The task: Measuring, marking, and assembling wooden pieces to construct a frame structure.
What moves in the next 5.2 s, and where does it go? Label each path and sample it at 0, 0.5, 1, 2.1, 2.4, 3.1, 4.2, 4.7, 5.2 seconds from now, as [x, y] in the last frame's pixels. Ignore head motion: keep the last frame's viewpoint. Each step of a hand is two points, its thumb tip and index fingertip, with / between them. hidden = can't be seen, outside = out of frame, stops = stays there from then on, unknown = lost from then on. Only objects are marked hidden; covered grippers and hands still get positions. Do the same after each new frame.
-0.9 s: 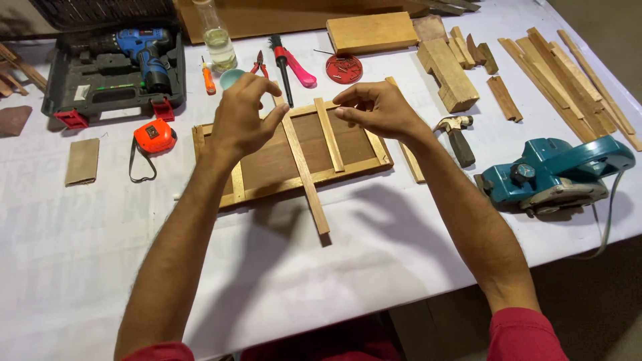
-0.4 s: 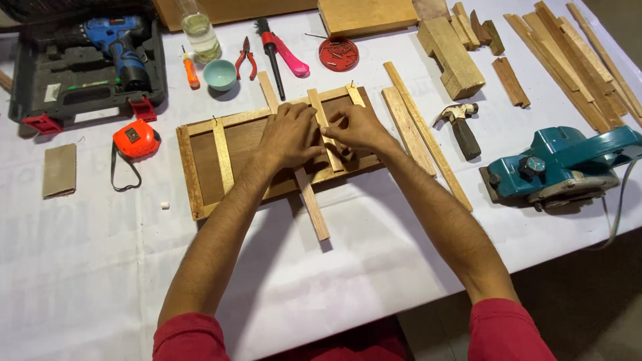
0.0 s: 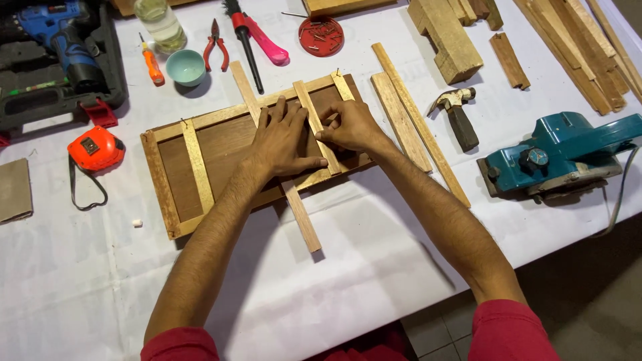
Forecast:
long thin wooden strip: [279, 163] [279, 163] [273, 159] [79, 190] outside outside [0, 294] stops
left hand: [325, 166]/[304, 106] [332, 170]/[311, 111] [262, 142]/[269, 122] [1, 230]/outside outside outside [63, 175]/[37, 151] [102, 166]/[55, 140] [105, 201]/[34, 129]
right hand: [318, 136]/[325, 121] [327, 139]/[331, 125] [283, 151]/[295, 138] [77, 248]/[53, 222] outside outside [75, 184]/[62, 152] [84, 159]/[61, 126] [76, 180]/[45, 112]

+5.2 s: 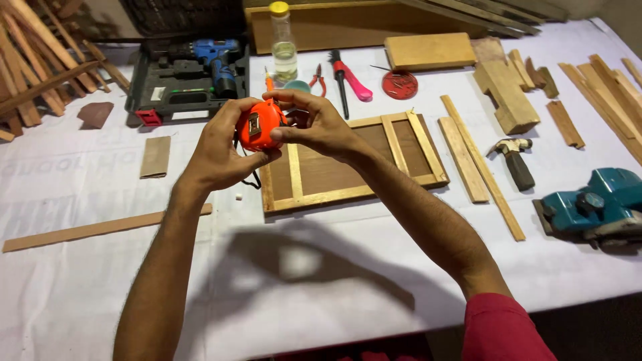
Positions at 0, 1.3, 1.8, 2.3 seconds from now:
orange tape measure: [261, 125] [343, 132] [348, 137] [348, 134]
left hand: [281, 156]/[261, 103] [371, 128]/[364, 128] [370, 129]/[358, 133] [368, 127]/[357, 134]
right hand: [275, 136]/[266, 96] [428, 120]/[429, 123] [425, 124]/[425, 125] [410, 134]/[417, 134]

